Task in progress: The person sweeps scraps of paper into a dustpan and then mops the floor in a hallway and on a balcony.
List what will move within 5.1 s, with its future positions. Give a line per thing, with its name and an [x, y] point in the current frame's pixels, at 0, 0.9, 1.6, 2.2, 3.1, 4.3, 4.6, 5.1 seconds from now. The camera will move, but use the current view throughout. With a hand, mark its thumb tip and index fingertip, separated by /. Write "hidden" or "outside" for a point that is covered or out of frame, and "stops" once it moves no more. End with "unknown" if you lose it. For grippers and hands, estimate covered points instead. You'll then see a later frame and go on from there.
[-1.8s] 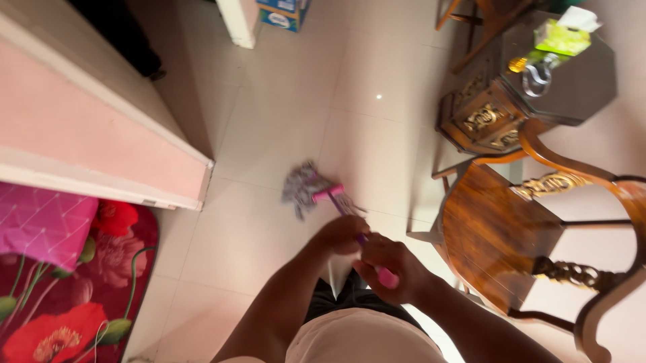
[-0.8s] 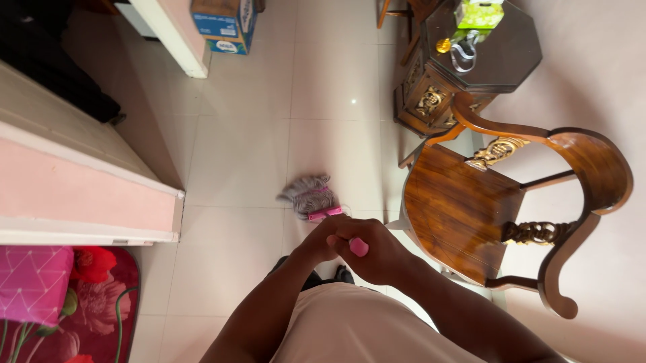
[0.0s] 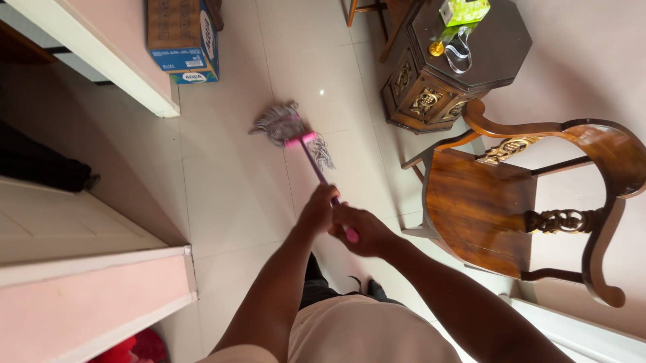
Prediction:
string mop with purple and pink handle: [301, 140] [213, 174] [285, 192] [367, 122] [437, 154] [343, 25] [334, 52] outside
left hand: [344, 205]/[335, 200] [253, 193]/[255, 199] [336, 218]/[332, 214] [398, 171]/[384, 176] [467, 196]/[461, 192] [379, 90]/[371, 91] [375, 97]/[370, 96] [349, 50]/[339, 53]
right hand: [332, 235]/[340, 229] [233, 235]/[246, 235] [317, 219]/[335, 220] [404, 182]/[417, 179] [498, 166]/[505, 172] [378, 66]/[394, 64] [368, 38]/[380, 41] [338, 26]/[350, 25]

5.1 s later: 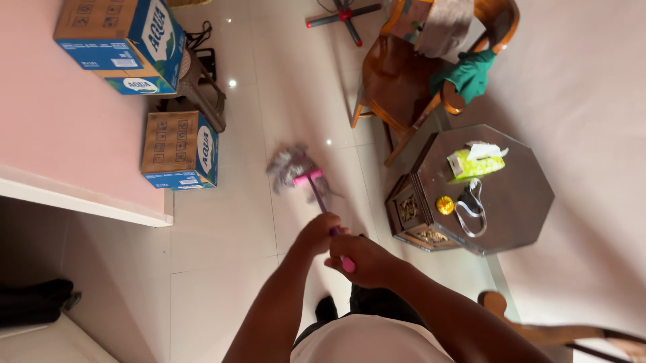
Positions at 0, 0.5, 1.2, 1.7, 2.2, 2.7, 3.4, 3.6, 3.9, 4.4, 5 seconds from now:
string mop with purple and pink handle: [309, 177] [327, 156] [327, 144] [275, 120] [260, 133] [229, 83] [245, 91] [265, 83] [287, 40] [302, 4] [348, 23]
left hand: [346, 233]/[334, 234] [366, 197]/[358, 200] [361, 177]/[355, 176] [324, 158]/[320, 158] [290, 161]/[292, 157] [256, 113]/[259, 116] [283, 127]/[284, 123] [296, 117]/[298, 114] [306, 86]/[310, 85] [330, 58]/[329, 56] [365, 71]/[363, 73]
right hand: [328, 267]/[341, 265] [365, 206]/[376, 204] [365, 171]/[379, 168] [326, 166]/[335, 161] [270, 137]/[287, 132] [226, 114]/[235, 112] [258, 99]/[276, 95] [270, 74]/[288, 74] [290, 48]/[300, 50] [324, 34]/[332, 35] outside

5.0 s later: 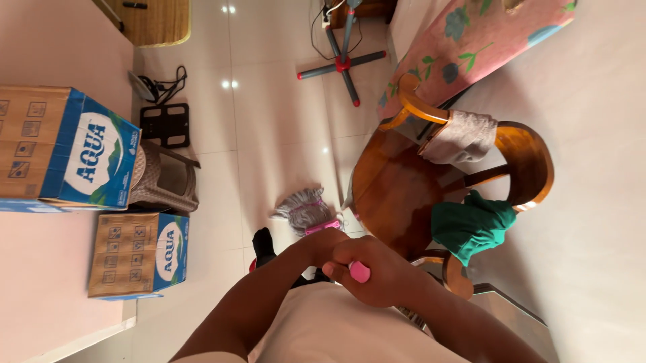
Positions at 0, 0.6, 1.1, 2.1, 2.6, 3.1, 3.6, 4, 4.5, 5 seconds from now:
string mop with purple and pink handle: [322, 226] [303, 128] [223, 145] [156, 92] [173, 130] [194, 26] [211, 4] [206, 11] outside outside
left hand: [347, 259]/[344, 255] [333, 187]/[326, 184] [286, 177]/[276, 186] [226, 146]/[219, 151] [238, 161]/[234, 160] [245, 82]/[235, 90] [266, 59]/[258, 64] [256, 58]/[252, 62] [185, 11]/[175, 18] [186, 10]/[182, 13]
right hand: [327, 272]/[349, 276] [308, 203]/[316, 202] [242, 177]/[250, 176] [154, 152]/[169, 147] [159, 102]/[176, 107] [191, 53]/[207, 51] [224, 3]/[238, 1] outside outside outside

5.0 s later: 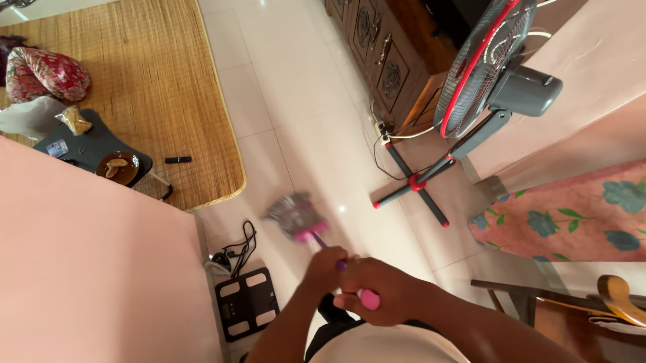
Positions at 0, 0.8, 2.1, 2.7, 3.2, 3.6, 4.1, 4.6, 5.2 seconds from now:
string mop with purple and pink handle: [312, 231] [347, 188] [367, 113] [251, 44] [266, 65] [290, 38] outside [358, 3] outside
left hand: [351, 264]/[344, 266] [374, 212]/[366, 215] [394, 151]/[384, 154] [290, 111]/[283, 114] [303, 109]/[297, 111] [320, 88]/[307, 96] [338, 57]/[328, 60] [372, 53]/[370, 56] [349, 19]/[339, 25]
right hand: [339, 303]/[362, 299] [369, 193]/[382, 195] [392, 106]/[403, 105] [269, 82]/[283, 88] [265, 42]/[283, 44] [285, 32]/[298, 30] [327, 2]/[339, 3] outside outside

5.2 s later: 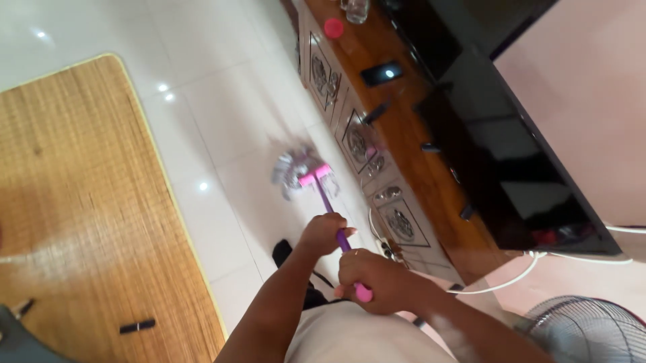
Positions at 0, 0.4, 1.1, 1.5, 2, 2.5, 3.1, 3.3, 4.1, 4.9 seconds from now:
string mop with purple and pink handle: [316, 176] [259, 136] [258, 176] [277, 84] [284, 88] [281, 118] [182, 70] [162, 69] [107, 54] [79, 74]
left hand: [354, 232]/[340, 235] [319, 200]/[305, 202] [315, 212]/[303, 218] [314, 159]/[305, 161] [334, 132]/[324, 139] [317, 152]/[312, 152] [235, 115]/[238, 115] [219, 113]/[217, 113] [159, 81]/[170, 88] [152, 81]/[156, 82]
right hand: [340, 294]/[357, 291] [284, 232]/[301, 232] [255, 221]/[276, 221] [277, 180]/[289, 177] [319, 110]/[334, 111] [298, 113]/[320, 112] [210, 106]/[225, 100] [165, 90]/[186, 84] [80, 59]/[103, 61] [34, 12]/[58, 19]

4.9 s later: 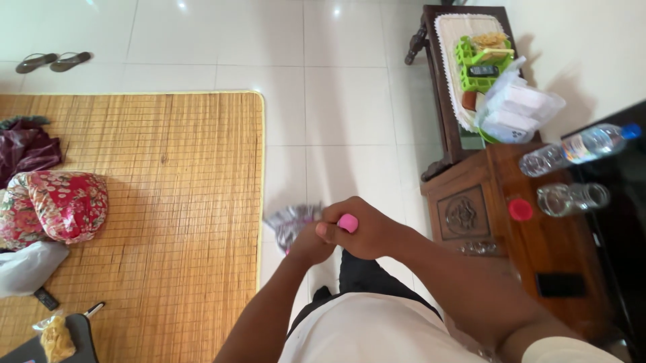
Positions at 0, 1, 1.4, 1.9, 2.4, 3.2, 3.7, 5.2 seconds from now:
string mop with purple and pink handle: [296, 238] [333, 86] [334, 95] [294, 25] [278, 22] [317, 1] outside outside
left hand: [337, 231]/[337, 227] [356, 139]/[351, 135] [364, 134]/[362, 129] [310, 82]/[313, 84] [318, 78]/[313, 79] [334, 65]/[334, 69] [386, 46]/[382, 47] outside
right hand: [319, 229]/[334, 237] [358, 111]/[373, 114] [353, 71]/[364, 90] [289, 63]/[304, 68] [295, 27]/[312, 29] [316, 21]/[329, 23] outside outside

